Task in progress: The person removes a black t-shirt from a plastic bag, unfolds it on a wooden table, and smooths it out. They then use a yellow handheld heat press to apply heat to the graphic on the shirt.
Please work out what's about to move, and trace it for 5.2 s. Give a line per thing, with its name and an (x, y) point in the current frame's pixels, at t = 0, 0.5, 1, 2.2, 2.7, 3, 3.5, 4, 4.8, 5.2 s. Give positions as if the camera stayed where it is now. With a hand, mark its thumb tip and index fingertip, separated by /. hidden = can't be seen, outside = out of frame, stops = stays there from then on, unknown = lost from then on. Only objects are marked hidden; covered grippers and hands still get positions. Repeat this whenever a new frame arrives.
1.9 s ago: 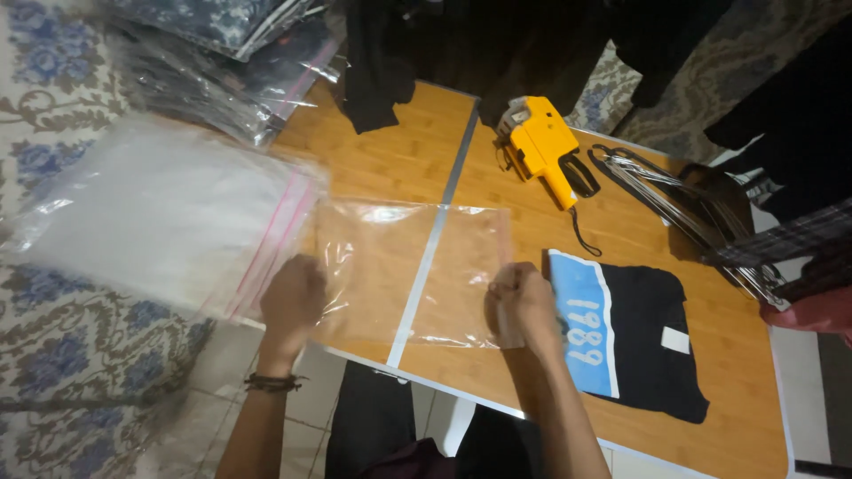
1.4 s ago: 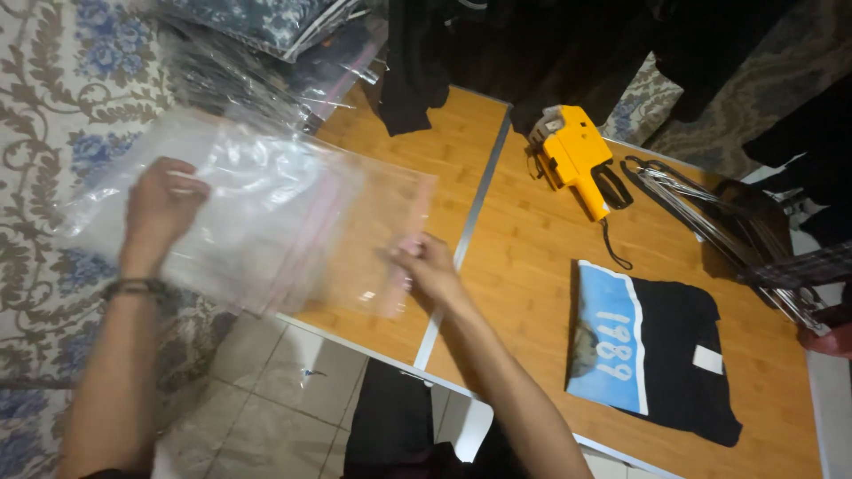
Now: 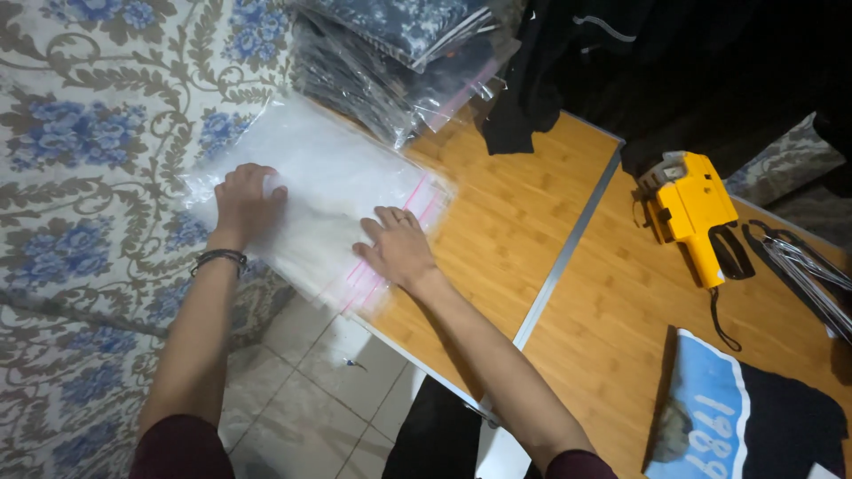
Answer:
clear plastic bag with pink strip: (324, 202) (334, 208) (422, 262) stops
black t-shirt with blue 1989 print: (745, 419) (745, 419) (777, 477) (671, 415) (671, 419) (669, 422) (667, 420) (689, 414) (594, 354) (584, 350)
left hand: (281, 189)/(272, 174) (336, 190)/(336, 176) (651, 411)/(653, 385) outside (725, 403)/(770, 412) (740, 386)/(777, 398) (729, 380)/(757, 381) (752, 367)/(785, 367) (485, 237)/(503, 244) (478, 250)/(504, 253)
right hand: (357, 248)/(364, 223) (402, 250)/(408, 223) (704, 422)/(724, 408) outside outside outside outside outside (447, 331)/(467, 306) (429, 343)/(455, 295)

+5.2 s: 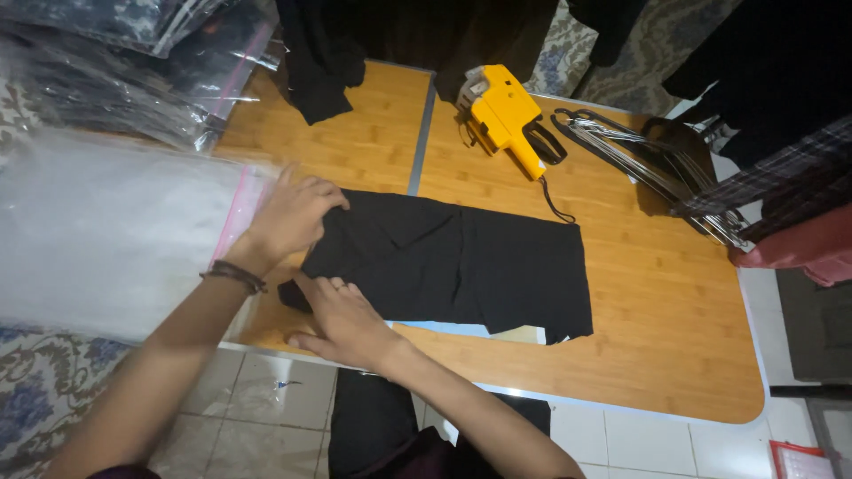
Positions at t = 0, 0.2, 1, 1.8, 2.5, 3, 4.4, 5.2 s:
black t-shirt with blue 1989 print: (446, 269) (445, 267) (440, 267) (445, 270) (480, 276) (500, 282) (491, 273) (496, 273)
left hand: (314, 220)/(342, 211) (354, 245)/(370, 228) (458, 219)/(480, 208) (533, 205)/(531, 197) (683, 217)/(684, 210) (574, 337)/(581, 308) (481, 296)/(489, 260) (398, 200)/(380, 184)
right hand: (294, 338)/(302, 277) (362, 325)/(364, 298) (467, 305)/(484, 298) (538, 304)/(544, 290) (712, 316)/(707, 313) (688, 333)/(720, 315) (618, 306)/(637, 271) (627, 288)/(642, 273)

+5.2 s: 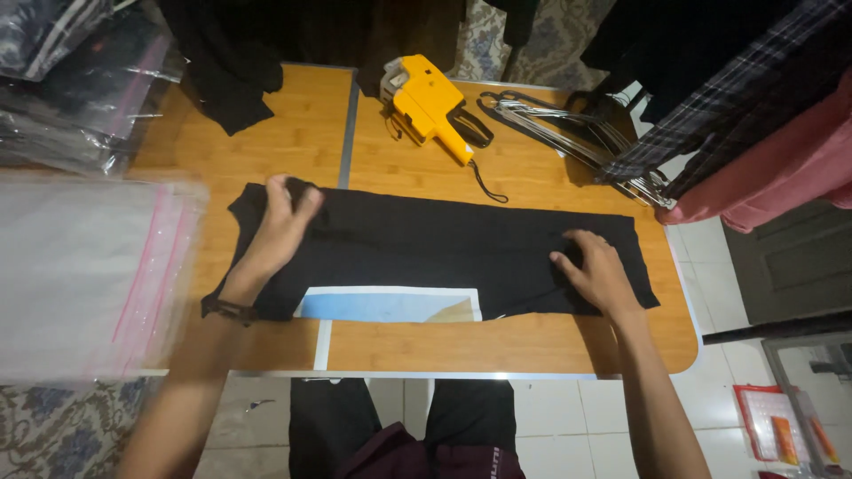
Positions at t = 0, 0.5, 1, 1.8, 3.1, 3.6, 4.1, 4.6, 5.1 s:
black t-shirt with blue 1989 print: (429, 257) (431, 248) (429, 230) (424, 260) (425, 294) (426, 281) (421, 257) stops
left hand: (317, 196)/(299, 182) (336, 240)/(332, 202) (332, 224)/(330, 191) (314, 259)/(318, 225) (327, 287)/(329, 266) (357, 240)/(340, 205) (358, 247)/(330, 206) (353, 277)/(321, 239) (399, 314)/(379, 270)
right hand: (556, 254)/(569, 238) (548, 247)/(565, 234) (544, 225)/(562, 213) (545, 260)/(561, 248) (518, 312)/(521, 303) (494, 251)/(516, 216) (478, 287)/(495, 244) (596, 330)/(644, 318) (639, 323)/(647, 326)

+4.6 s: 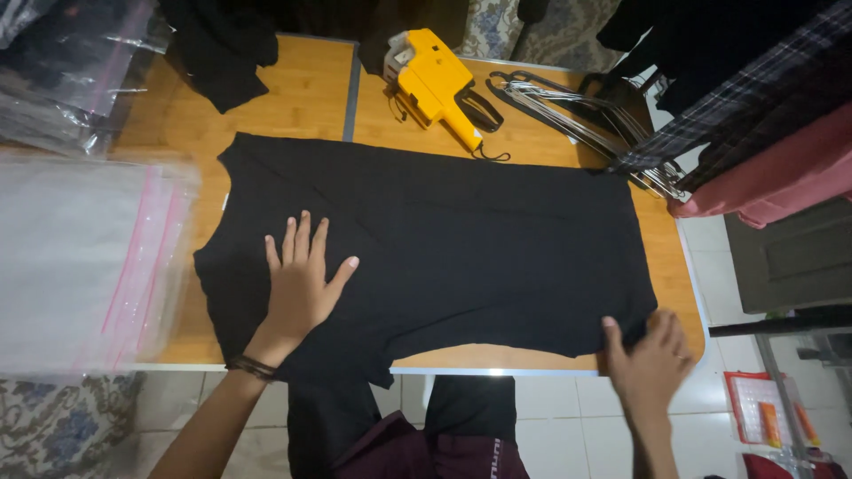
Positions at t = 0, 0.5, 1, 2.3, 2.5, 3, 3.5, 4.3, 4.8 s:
left hand: (356, 262)/(323, 222) (403, 301)/(383, 256) (403, 307)/(382, 258) (360, 292)/(362, 291) (354, 283)/(356, 283) (367, 338)/(376, 323) (373, 364)/(387, 343) (367, 370)/(377, 356) (367, 375)/(380, 357)
right hand: (602, 322)/(652, 311) (646, 317)/(654, 320) (664, 310)/(668, 309) (684, 275)/(697, 286) (706, 260)/(711, 278) (761, 326)/(739, 320) (702, 340)/(717, 323) (655, 347)/(658, 324) (699, 354)/(704, 345)

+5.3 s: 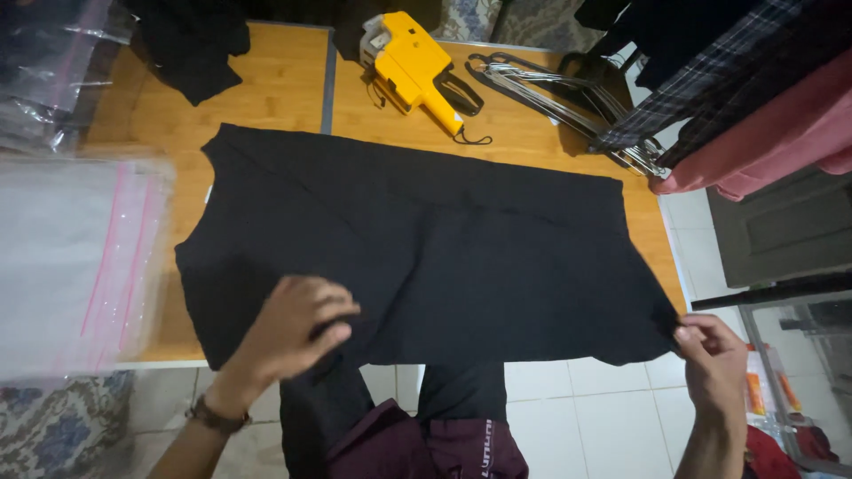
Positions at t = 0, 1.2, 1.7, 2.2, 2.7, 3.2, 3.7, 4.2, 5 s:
black t-shirt with blue 1989 print: (413, 255) (421, 258) (432, 255) (428, 232) (421, 223) (419, 240) stops
left hand: (347, 336)/(354, 314) (341, 165)/(335, 134) (283, 104)/(281, 105) (262, 6)/(260, 3) (333, 221)/(325, 188) (329, 339)/(297, 273) (381, 293)/(360, 248) (427, 374)/(446, 342) (421, 363)/(418, 349)
right hand: (673, 332)/(675, 322) (581, 202)/(580, 198) (593, 167)/(593, 161) (591, 91)/(595, 90) (504, 252)/(514, 217) (545, 304)/(572, 264) (393, 311)/(408, 259) (538, 363)/(563, 313) (587, 337)/(594, 327)

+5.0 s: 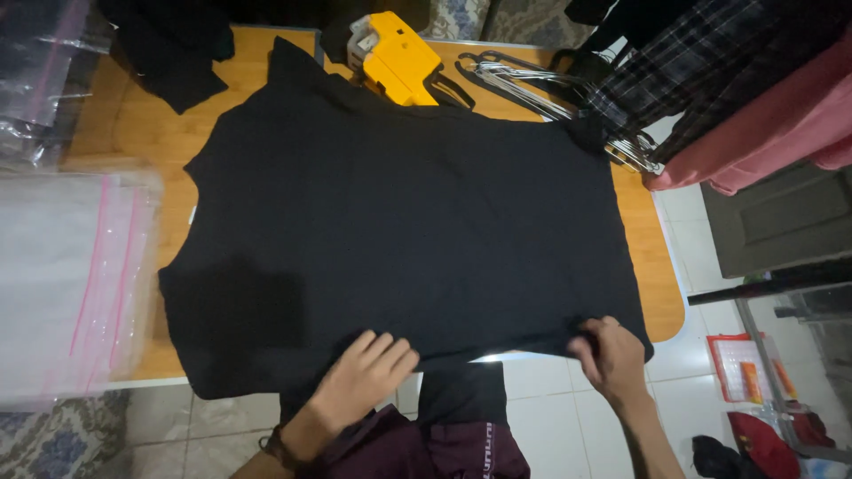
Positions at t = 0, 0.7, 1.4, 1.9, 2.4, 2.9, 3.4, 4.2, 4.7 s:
black t-shirt with blue 1989 print: (406, 236) (402, 245) (403, 237) (401, 242) (398, 240) (405, 245) (401, 251) (395, 269) (398, 270)
left hand: (409, 370)/(405, 355) (406, 393)/(405, 388) (437, 272)/(424, 232) (346, 264)/(312, 224) (288, 240)/(258, 204) (285, 241)/(250, 207) (279, 262)/(242, 227) (319, 220)/(299, 197) (345, 195)/(317, 157)
right hand: (580, 337)/(587, 326) (616, 364)/(600, 345) (443, 275)/(455, 232) (581, 249)/(612, 226) (369, 251)/(378, 204) (546, 189)/(566, 161) (549, 200)/(572, 172) (435, 238)/(435, 203) (462, 193)/(476, 155)

